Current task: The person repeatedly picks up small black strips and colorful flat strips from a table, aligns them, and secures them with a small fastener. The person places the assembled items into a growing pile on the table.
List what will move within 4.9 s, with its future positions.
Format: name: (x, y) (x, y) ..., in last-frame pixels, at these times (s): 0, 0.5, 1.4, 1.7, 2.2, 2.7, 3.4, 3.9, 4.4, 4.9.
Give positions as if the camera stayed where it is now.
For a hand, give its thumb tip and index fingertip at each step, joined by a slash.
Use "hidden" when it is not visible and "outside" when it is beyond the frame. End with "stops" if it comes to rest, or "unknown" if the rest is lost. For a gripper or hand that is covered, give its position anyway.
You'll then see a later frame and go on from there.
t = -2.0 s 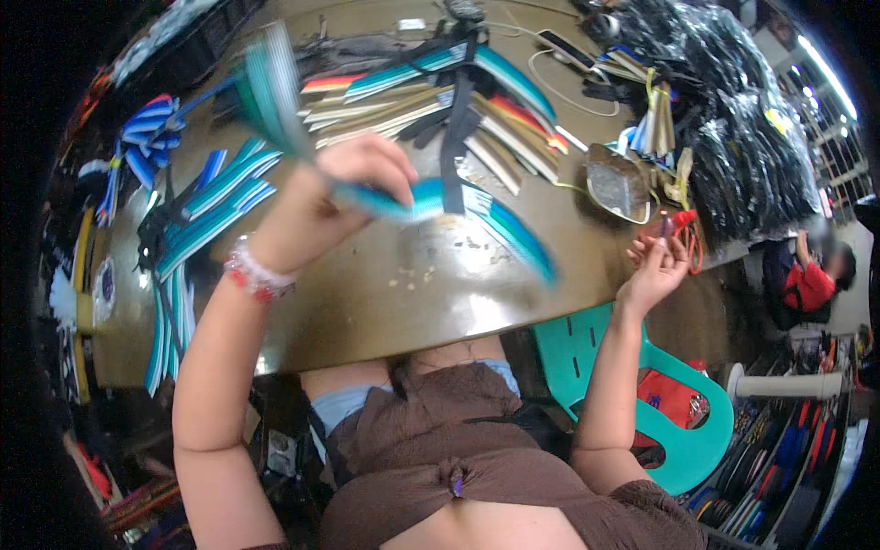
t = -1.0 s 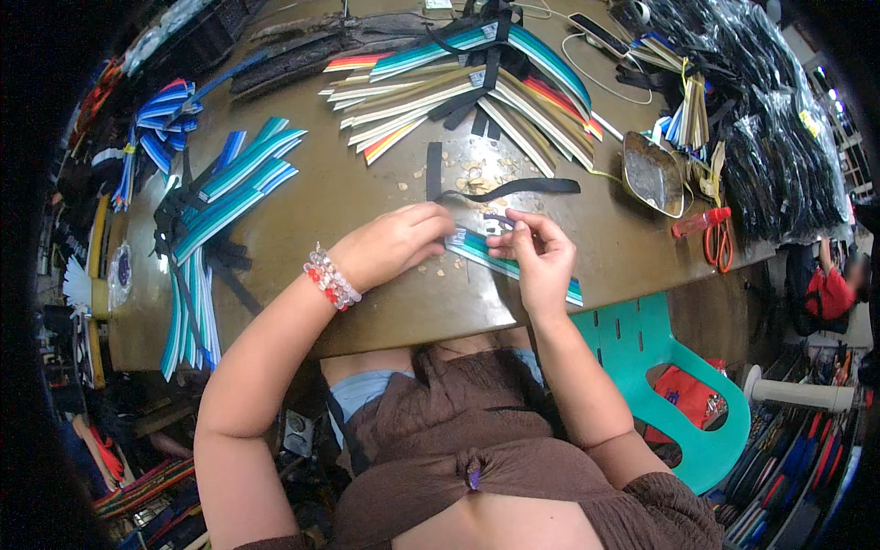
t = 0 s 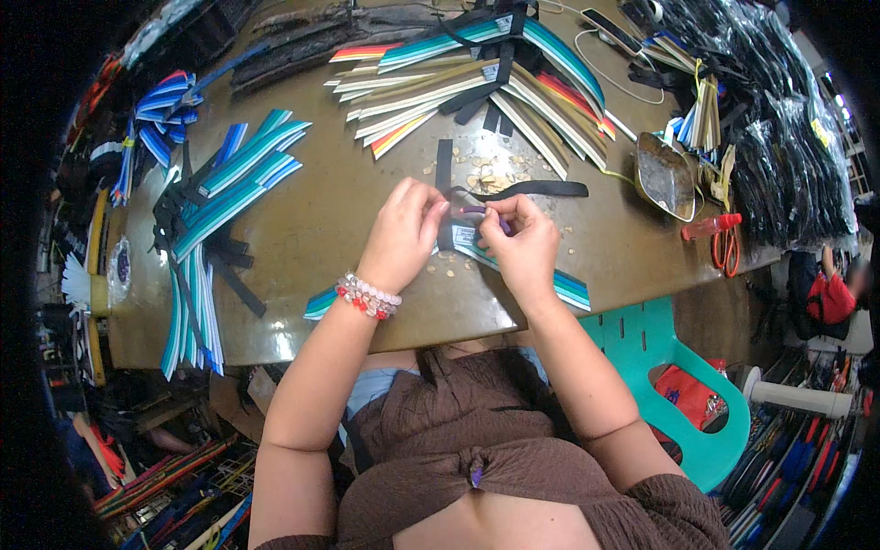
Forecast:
purple thread-burning stick: (474, 212) (468, 214) (467, 275) (583, 251) (714, 227) (710, 217) (445, 220) (449, 248) (512, 212) (442, 250)
teal striped sandal strap with black strip: (447, 235) (449, 236) (439, 239) (450, 41) (508, 21) stops
teal striped sandal strap with black strip: (171, 249) (171, 249) (171, 249) (171, 249) (160, 196) (434, 240) stops
left hand: (440, 205)/(432, 204) (442, 211)/(436, 207) (435, 251)/(413, 231) (199, 241)/(191, 216) (164, 218)/(156, 204) (432, 246)/(425, 215) (401, 208)/(398, 206) (424, 253)/(417, 246) stops
right hand: (483, 215)/(486, 213) (479, 215)/(482, 212) (483, 272)/(480, 262) (490, 90)/(486, 83) (701, 221)/(710, 218) (696, 223)/(707, 219) (458, 223)/(461, 217) (467, 252)/(470, 246) (517, 218)/(515, 216) (456, 252)/(460, 245)

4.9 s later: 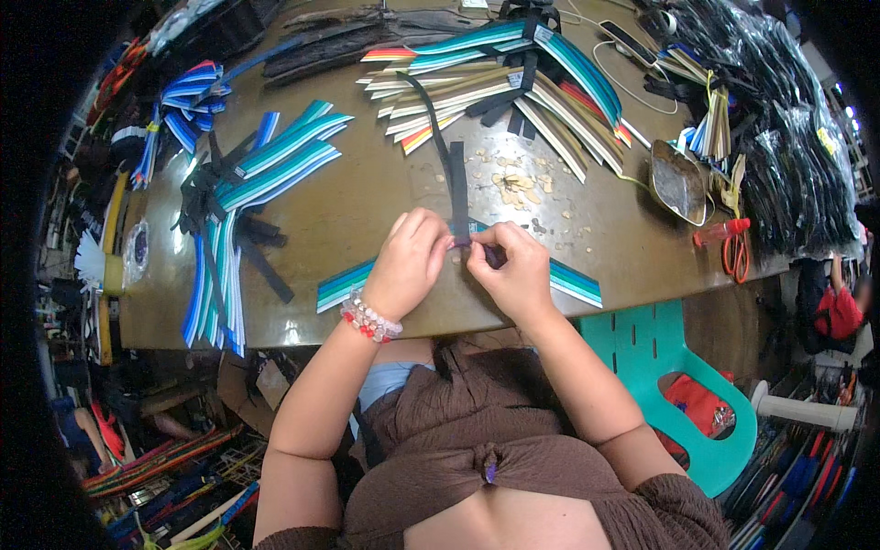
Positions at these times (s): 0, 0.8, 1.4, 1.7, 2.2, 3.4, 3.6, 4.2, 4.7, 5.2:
purple thread-burning stick: (466, 243) (697, 231) (533, 178) (492, 207) (522, 184) (508, 261) (494, 245) (712, 198) (715, 212) (607, 205)
teal striped sandal strap with black strip: (461, 234) (493, 131) (474, 220) (469, 225) (475, 224) (471, 234) (451, 211) (530, 20) stops
teal striped sandal strap with black strip: (214, 201) (214, 201) (214, 201) (214, 201) (214, 201) (214, 201) (214, 201) (265, 193) (456, 226) (468, 239)
left hand: (445, 241)/(440, 236) (476, 173)/(484, 154) (482, 207)/(471, 192) (468, 197)/(460, 196) (475, 249)/(475, 235) (450, 254)/(432, 233) (388, 222)/(373, 213) (280, 215)/(264, 187) (464, 247)/(454, 212) (457, 236)/(454, 221)
right hand: (480, 246)/(484, 239) (704, 239)/(717, 240) (547, 189)/(541, 182) (505, 213)/(503, 205) (538, 188)/(528, 186) (522, 253)/(516, 244) (497, 231)/(496, 222) (714, 205)/(728, 202) (697, 224)/(709, 220) (610, 233)/(612, 212)

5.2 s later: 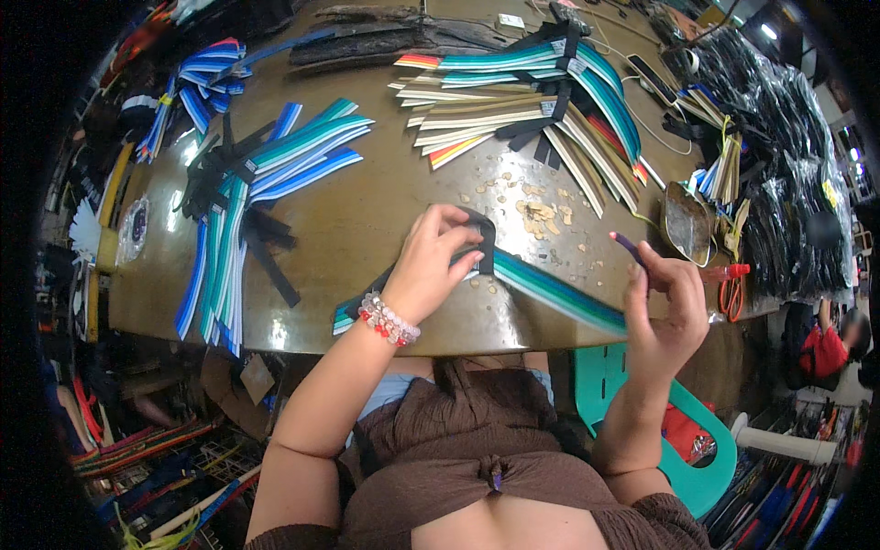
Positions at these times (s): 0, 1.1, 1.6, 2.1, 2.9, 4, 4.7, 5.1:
purple thread-burning stick: (628, 247) (515, 237) (499, 269) (620, 232) (711, 270) (487, 242) (487, 271) (521, 252)
teal striped sandal strap with black strip: (485, 261) (488, 263) (488, 260) (486, 261) (530, 228) (468, 260) stops
left hand: (475, 257)/(473, 242) (459, 232)/(456, 223) (475, 266)/(472, 260) (483, 275)/(483, 263) (472, 233)/(476, 232) (467, 230)/(457, 231) (460, 270)/(456, 264) (463, 276)/(445, 250)
right hand: (628, 273)/(633, 255) (521, 243)/(520, 240) (515, 276)/(517, 270) (633, 249)/(630, 239) (707, 277)/(716, 273) (504, 248)/(502, 241) (502, 285)/(504, 276) (532, 263)/(527, 250)

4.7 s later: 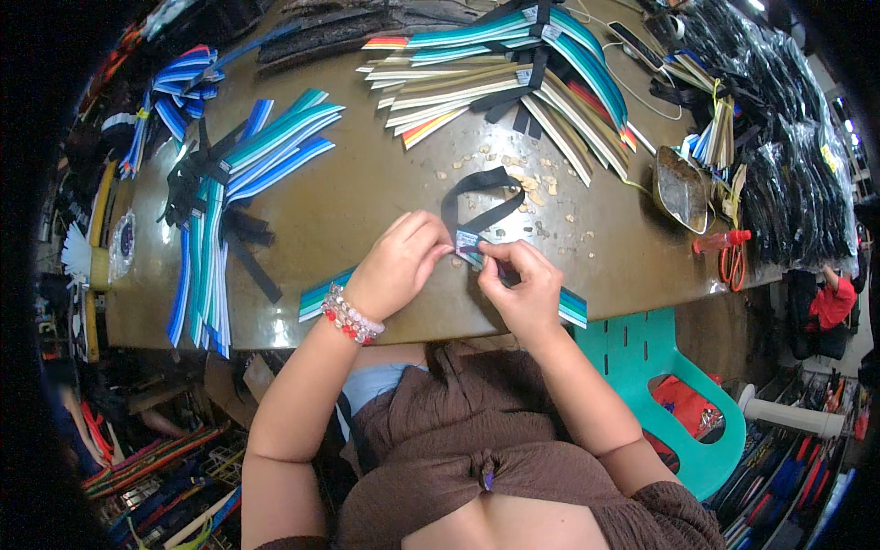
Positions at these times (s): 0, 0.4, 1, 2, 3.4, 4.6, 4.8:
purple thread-burning stick: (470, 249) (505, 227) (581, 31) (692, 234) (536, 210) (465, 261) (588, 209)
teal striped sandal strap with black strip: (455, 242) (454, 244) (544, 12) (535, 15) stops
teal striped sandal strap with black strip: (214, 168) (214, 168) (214, 168) (372, 118) (460, 253) stops
left hand: (442, 250)/(437, 244) (446, 256)/(425, 231) (231, 189)/(209, 164) (348, 60)/(363, 27) (448, 240)/(447, 228) (443, 263)/(439, 255) (445, 257)/(442, 249)
right hand: (487, 263)/(489, 253) (517, 237)/(511, 225) (595, 28)/(597, 26) (692, 242)/(704, 243) (558, 232)/(558, 216) (489, 266)/(487, 257) (606, 222)/(602, 212)

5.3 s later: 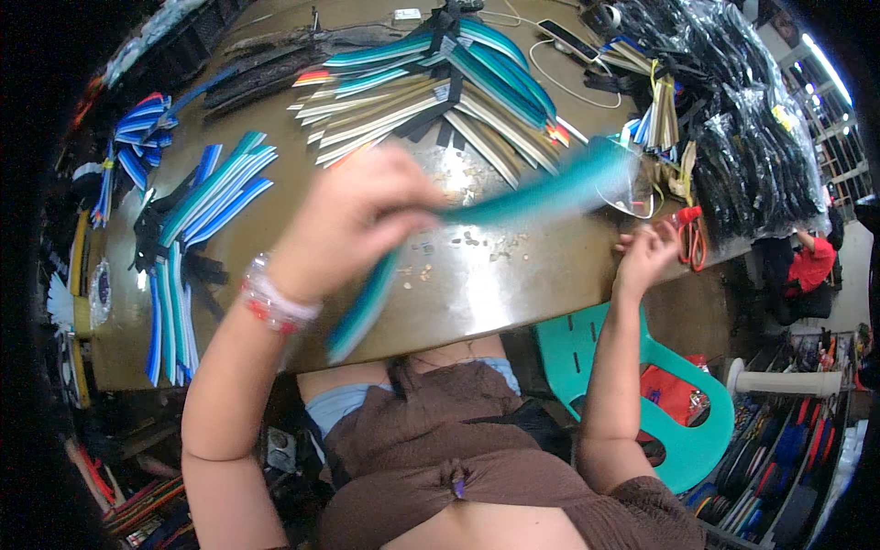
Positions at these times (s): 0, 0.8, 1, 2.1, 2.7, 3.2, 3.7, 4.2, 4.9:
purple thread-burning stick: (652, 228) (437, 259) (474, 181) (397, 251) (433, 222) (430, 68) (649, 225) (558, 191) (410, 242)
teal striped sandal strap with black strip: (426, 217) (386, 267) (374, 267) (380, 269) (378, 274) (422, 39) (442, 51) stops
teal striped sandal strap with black strip: (158, 239) (158, 239) (158, 239) (158, 239) (158, 239) (158, 239) (141, 187) (391, 257) (397, 260)
left hand: (406, 233)/(422, 203) (384, 290)/(384, 278) (381, 282)/(378, 275) (376, 246)/(369, 246) (367, 293)/(342, 279) (170, 261)/(158, 243) (141, 203)/(135, 188) (389, 268)/(378, 244) (353, 235)/(345, 236)
right hand: (647, 228)/(660, 225) (453, 258)/(452, 231) (470, 210)/(471, 190) (412, 258)/(413, 251) (433, 232)/(427, 224) (443, 67)/(449, 62) (658, 232)/(670, 229) (565, 227)/(568, 209) (424, 246)/(420, 237)

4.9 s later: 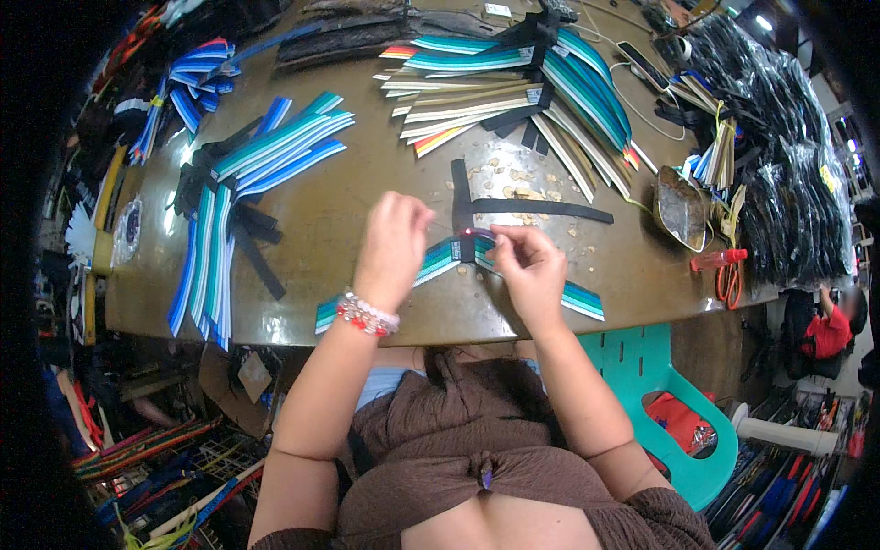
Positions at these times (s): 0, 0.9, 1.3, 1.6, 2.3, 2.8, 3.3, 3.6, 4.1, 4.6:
purple thread-burning stick: (483, 234) (505, 212) (474, 258) (556, 216) (715, 262) (533, 195) (553, 214) (491, 234) (530, 211) (483, 257)
teal striped sandal strap with black strip: (466, 249) (465, 247) (466, 247) (464, 248) (499, 223) (470, 242) stops
left hand: (426, 216)/(417, 216) (462, 262)/(464, 248) (451, 257)/(448, 249) (451, 253)/(451, 245) (444, 225)/(450, 230) (457, 219)/(457, 205) (479, 211)/(472, 191) (463, 213)/(454, 213) (469, 283)/(467, 266) (456, 258)/(454, 251)
right hand: (497, 241)/(493, 231) (518, 224)/(510, 214) (488, 269)/(489, 259) (575, 230)/(571, 223) (708, 267)/(718, 265) (549, 211)/(546, 194) (560, 225)/(556, 216) (503, 241)/(503, 236) (539, 218)/(534, 215) (505, 262)/(505, 253)

